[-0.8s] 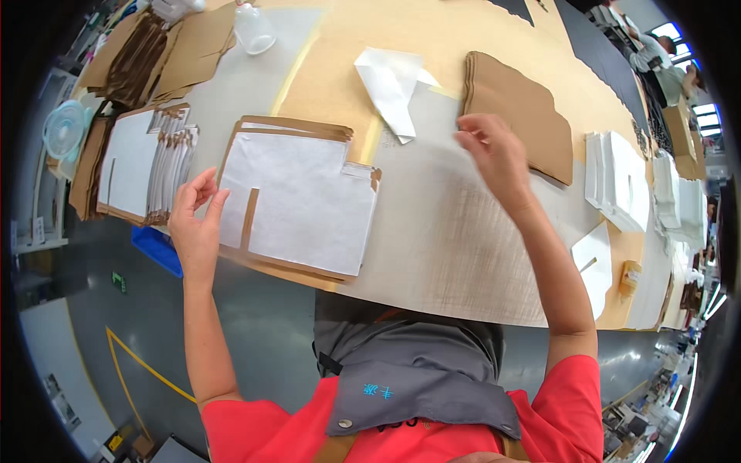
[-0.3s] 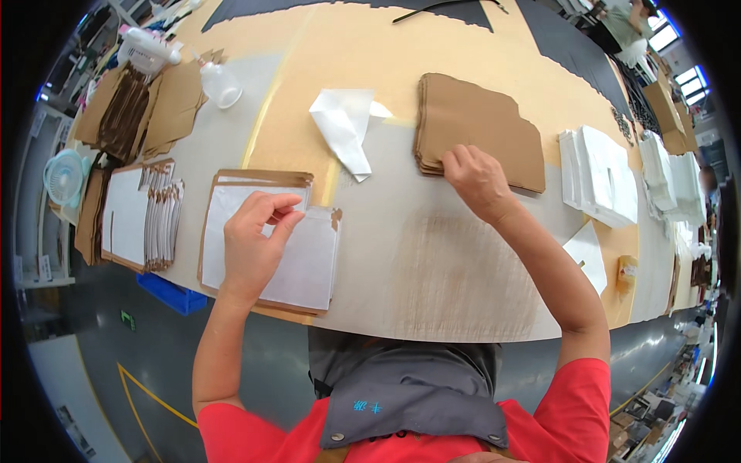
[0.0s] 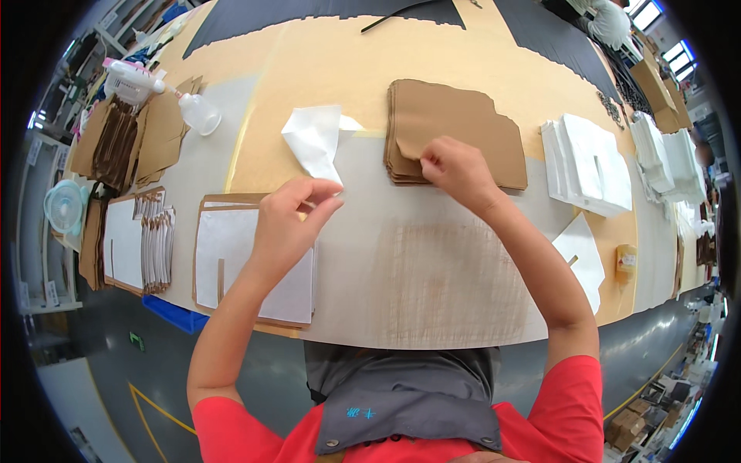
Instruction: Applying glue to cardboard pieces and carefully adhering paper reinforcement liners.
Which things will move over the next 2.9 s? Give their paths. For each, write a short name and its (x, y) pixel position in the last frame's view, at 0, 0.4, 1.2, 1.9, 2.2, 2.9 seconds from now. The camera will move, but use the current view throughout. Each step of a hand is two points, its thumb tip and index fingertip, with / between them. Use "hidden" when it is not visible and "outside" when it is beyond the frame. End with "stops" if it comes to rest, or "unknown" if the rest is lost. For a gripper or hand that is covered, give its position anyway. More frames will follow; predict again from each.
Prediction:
brown notched cardboard piece: (455, 131) (474, 125) (466, 246) (459, 285) stops
left hand: (337, 199)/(336, 186) (427, 69)/(424, 94) (420, 226)/(429, 209) (400, 287)/(404, 261) (454, 297)/(464, 257) (469, 318)/(479, 273)
right hand: (436, 160)/(437, 162) (461, 150)/(466, 147) (540, 241)/(529, 227) (514, 280)/(530, 255) (512, 280)/(535, 255) (617, 254)/(626, 252)

